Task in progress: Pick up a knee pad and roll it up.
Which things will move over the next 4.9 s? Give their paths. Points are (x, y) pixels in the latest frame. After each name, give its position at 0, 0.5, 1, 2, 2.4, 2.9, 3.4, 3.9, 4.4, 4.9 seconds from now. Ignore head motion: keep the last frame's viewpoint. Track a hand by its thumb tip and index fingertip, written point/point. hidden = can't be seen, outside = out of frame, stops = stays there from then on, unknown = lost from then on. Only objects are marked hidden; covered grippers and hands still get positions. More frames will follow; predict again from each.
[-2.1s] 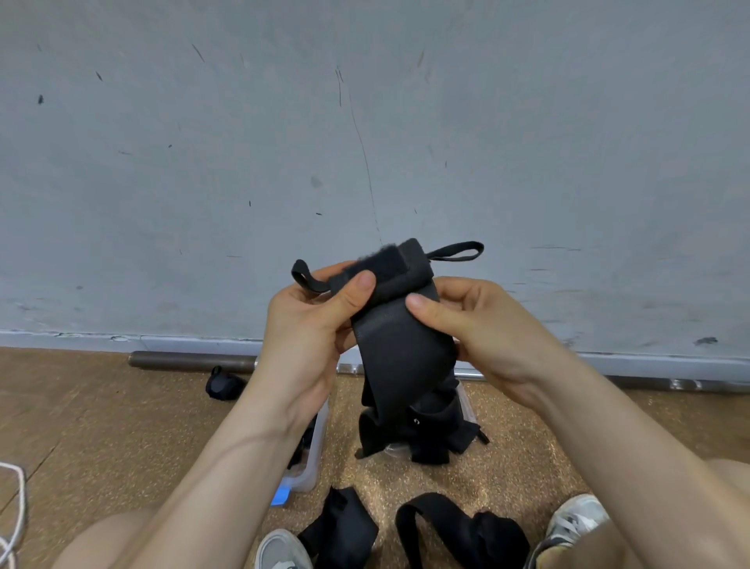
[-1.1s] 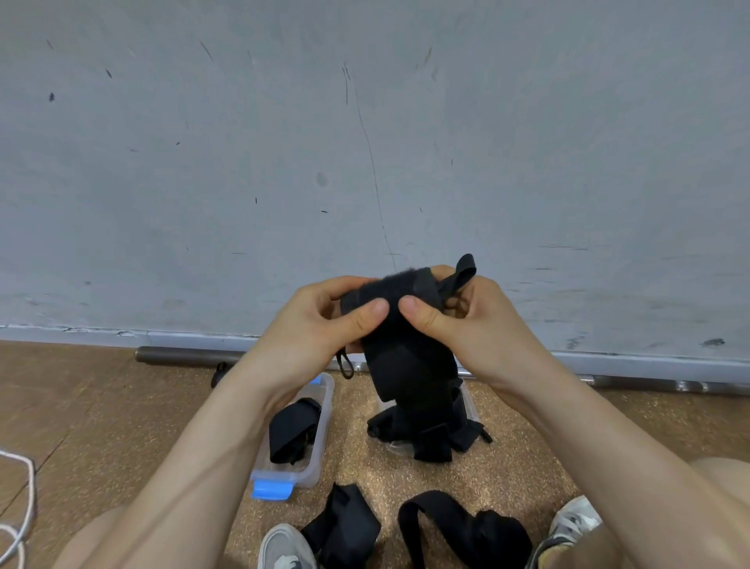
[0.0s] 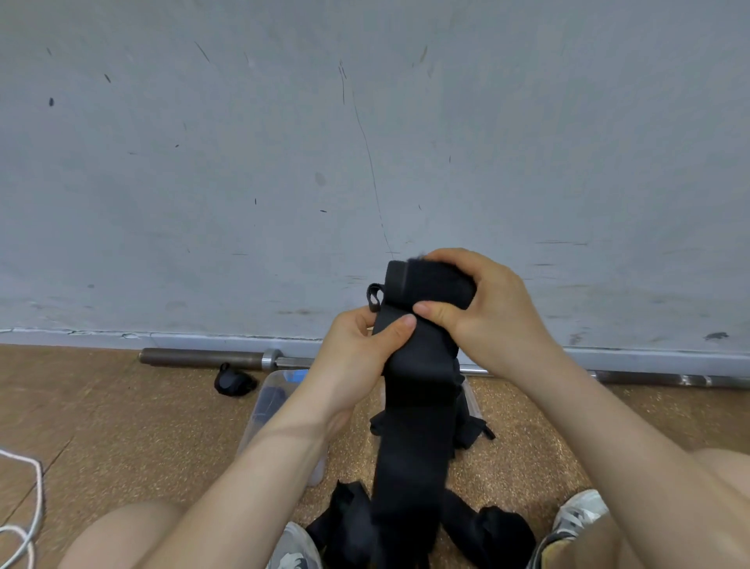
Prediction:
black wrap with yellow XUEYING logo: (420, 340) (421, 324) (410, 331) (415, 302) (415, 313) (395, 342) (374, 346) (380, 333) (399, 340) (391, 328)
left hand: (412, 321)/(422, 318) (429, 363)/(431, 349) (435, 374)/(422, 391) (407, 351)/(397, 325) (399, 305)/(408, 326) (354, 283)/(358, 271) (368, 308)/(364, 286) (387, 313)/(369, 274) (399, 322)/(380, 290) (382, 294)/(363, 273)
right hand: (414, 305)/(416, 263) (425, 291)/(427, 253) (427, 291)/(424, 254) (425, 263)/(438, 220) (420, 281)/(422, 241) (384, 323)/(375, 280) (387, 320)/(381, 298) (388, 324)/(369, 326) (395, 293)/(382, 300) (394, 322)/(384, 325)

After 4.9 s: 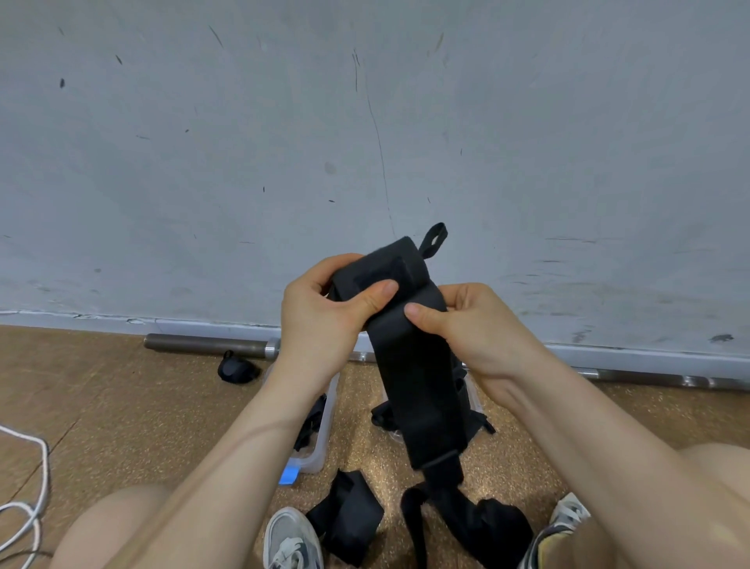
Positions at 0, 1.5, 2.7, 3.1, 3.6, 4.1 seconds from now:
black wrap with yellow XUEYING logo: (401, 317) (416, 316) (428, 303) (400, 340) (389, 364) (374, 309)
left hand: (394, 283)/(374, 261) (421, 301)/(393, 271) (358, 344)/(416, 305) (408, 319)/(427, 306) (364, 318)/(379, 309) (374, 309)/(370, 287)
right hand: (404, 311)/(394, 314) (423, 308)/(415, 288) (423, 280)/(425, 250) (404, 333)/(372, 281) (404, 307)/(375, 296) (406, 326)/(389, 349)

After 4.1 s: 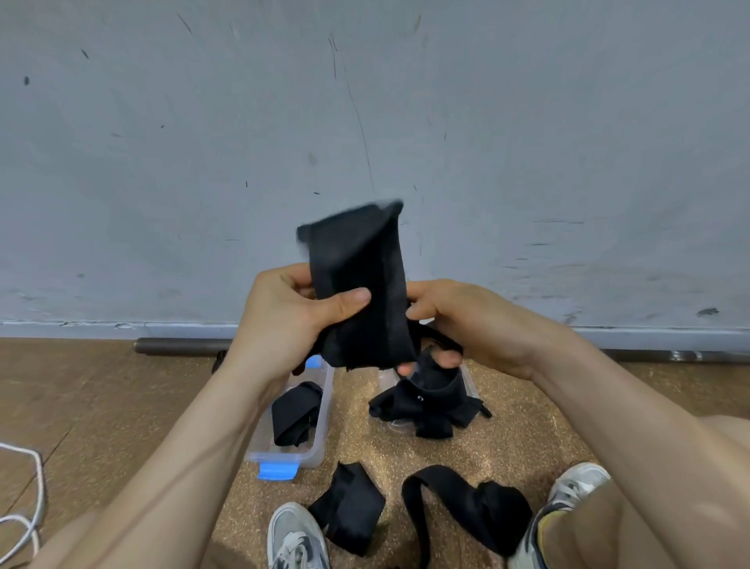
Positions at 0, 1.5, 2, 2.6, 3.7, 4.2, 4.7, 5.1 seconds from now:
black wrap with yellow XUEYING logo: (361, 299) (375, 288) (373, 315) (379, 315) (389, 305) (394, 308) (390, 292) (388, 279)
left hand: (362, 300)/(356, 277) (382, 323)/(366, 267) (354, 298)/(358, 275) (368, 301)/(366, 286) (389, 314)/(391, 289) (403, 316)/(396, 297) (377, 289)/(382, 284) (375, 284)/(372, 270)
right hand: (394, 315)/(378, 338) (406, 277)/(379, 281) (408, 338)/(381, 296) (420, 344)/(390, 301) (408, 324)/(414, 267) (399, 309)/(384, 299) (391, 311)/(373, 268) (394, 308)/(375, 258)

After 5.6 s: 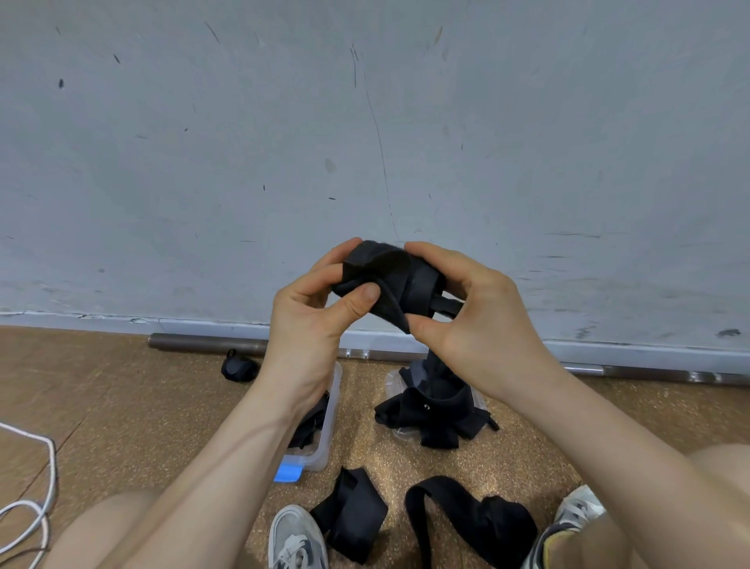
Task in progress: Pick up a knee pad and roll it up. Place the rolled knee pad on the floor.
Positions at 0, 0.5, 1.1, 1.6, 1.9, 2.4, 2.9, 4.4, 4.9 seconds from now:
black wrap with yellow XUEYING logo: (393, 282) (388, 285) (406, 297) (387, 290) (376, 277) (355, 267) (372, 274) (213, 413) (213, 413)
left hand: (384, 294)/(378, 269) (372, 309)/(369, 282) (376, 316)/(387, 308) (372, 298)/(362, 275) (361, 269)/(328, 243) (389, 298)/(336, 215) (357, 323)/(334, 255) (339, 423)/(346, 422) (406, 425)/(401, 394)
right hand: (403, 318)/(403, 248) (409, 273)/(387, 258) (383, 310)/(384, 272) (394, 315)/(377, 248) (380, 307)/(374, 237) (362, 294)/(376, 234) (317, 271)/(316, 257) (390, 404)/(388, 389) (439, 417)/(453, 382)

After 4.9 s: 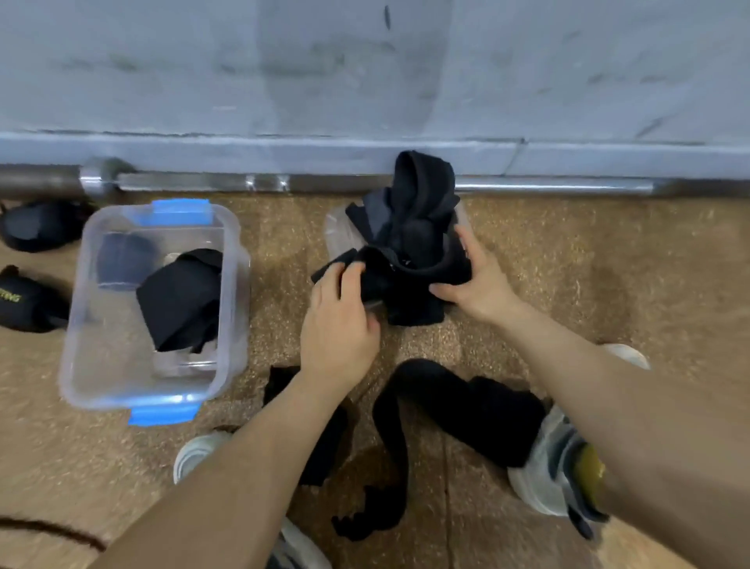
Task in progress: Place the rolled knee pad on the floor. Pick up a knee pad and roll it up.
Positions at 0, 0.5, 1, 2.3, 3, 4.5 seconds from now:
black wrap with white XTEP logo: (381, 267) (385, 297) (379, 291) (332, 115) (78, 298) (129, 183)
black strap wrap with small white lettering: (424, 223) (426, 276) (480, 297) (693, 122) (520, 261) (433, 357)
left hand: (369, 312)/(357, 262) (372, 382)/(407, 379) (417, 310)/(377, 294) unknown
right hand: (421, 293)/(442, 229) (397, 294)/(425, 235) (481, 245)/(460, 258) unknown

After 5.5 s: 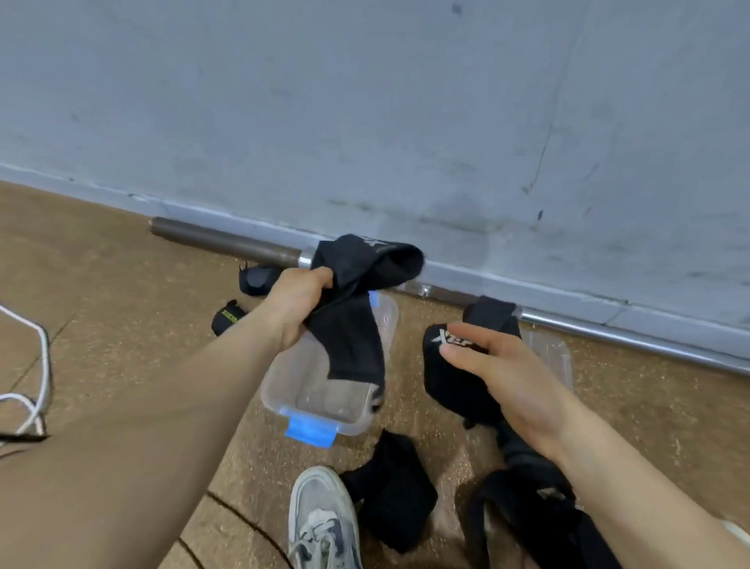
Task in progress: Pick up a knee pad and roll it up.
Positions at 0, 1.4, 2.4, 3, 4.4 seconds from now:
black wrap with white XTEP logo: (466, 358) hidden outside hidden outside
black wrap with white XTEP logo: (352, 293) outside (428, 362) hidden (493, 414)
left hand: (334, 280)/(342, 282) outside/(741, 104) (468, 171)/(573, 191) unknown
right hand: (439, 336)/(437, 318) outside unknown

